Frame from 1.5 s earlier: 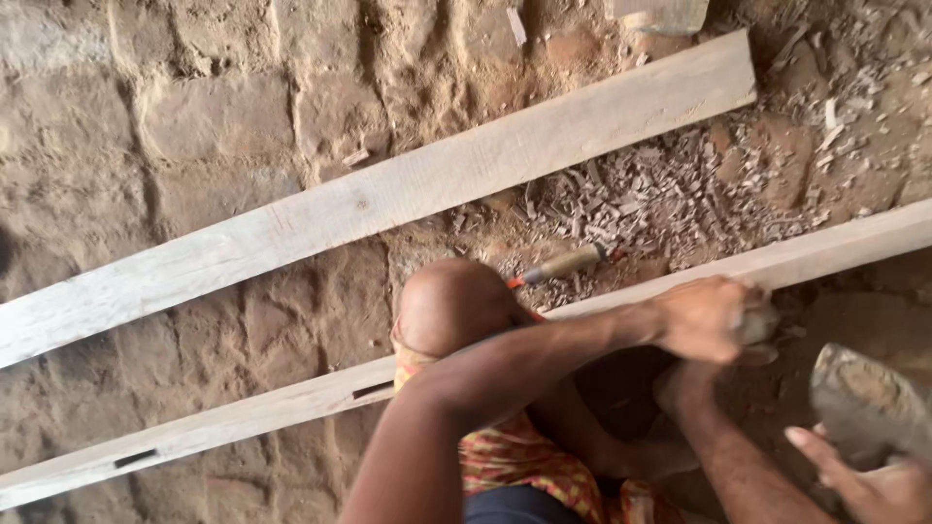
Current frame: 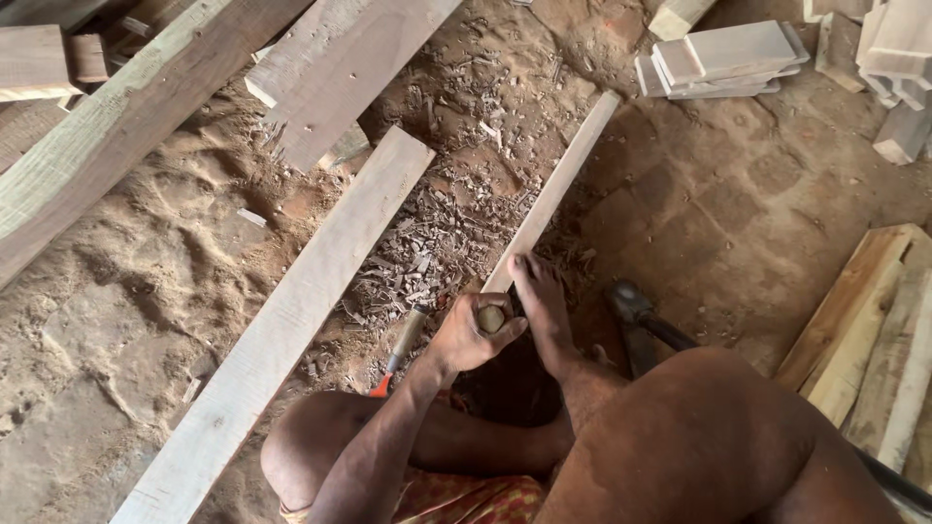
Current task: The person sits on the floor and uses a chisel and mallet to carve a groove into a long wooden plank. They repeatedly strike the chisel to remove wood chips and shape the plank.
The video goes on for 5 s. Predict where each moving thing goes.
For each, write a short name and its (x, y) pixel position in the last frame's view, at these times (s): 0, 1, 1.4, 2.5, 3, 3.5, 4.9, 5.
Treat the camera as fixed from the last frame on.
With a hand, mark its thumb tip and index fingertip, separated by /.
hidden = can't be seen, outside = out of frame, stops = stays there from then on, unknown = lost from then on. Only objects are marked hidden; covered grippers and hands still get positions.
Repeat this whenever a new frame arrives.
chisel with round wooden handle: (489, 317) (474, 321) (470, 321) (490, 298) (435, 401) (438, 419) (516, 286) (518, 286)
adze-style metal hammer with black handle: (655, 323) (655, 323) (655, 323) (658, 332) (646, 322) (608, 339) (644, 350) (643, 349)
left hand: (522, 327)/(502, 330) (509, 329)/(490, 337) (503, 330)/(486, 338) (495, 286)/(506, 303) (480, 382)/(473, 390) (451, 415)/(453, 429) (554, 299)/(529, 300) (555, 296)/(529, 297)
right hand: (519, 262)/(521, 257) (512, 266)/(514, 257) (512, 269)/(511, 262) (530, 266)/(530, 260) (510, 273)/(510, 274) (509, 267)/(511, 267) (576, 352)/(564, 332) (577, 337)/(560, 324)

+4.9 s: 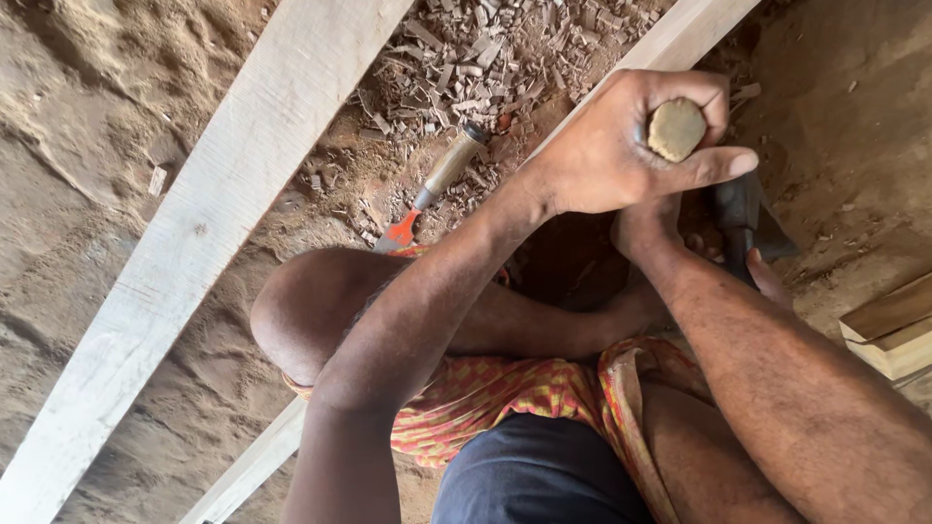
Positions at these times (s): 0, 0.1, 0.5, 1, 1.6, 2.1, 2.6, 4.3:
chisel with round wooden handle: (674, 130) (677, 130) (692, 142) (680, 173) (659, 169) (653, 156) (704, 114) hidden
adze-style metal hammer with black handle: (740, 218) (740, 217) (742, 225) (856, 207) (838, 171) (806, 146) outside hidden
left hand: (738, 175)/(685, 160) (742, 170)/(687, 155) (751, 169)/(705, 148) (707, 203)/(694, 176) (679, 209)/(686, 171) (670, 192)/(707, 158) (708, 127)/(735, 108) unknown
right hand: (653, 198)/(647, 169) (663, 182)/(646, 158) (649, 159)/(624, 148) (596, 166)/(604, 142) (722, 214)/(765, 145) (706, 208)/(744, 144) (610, 158)/(635, 125) (505, 112)/(512, 81)

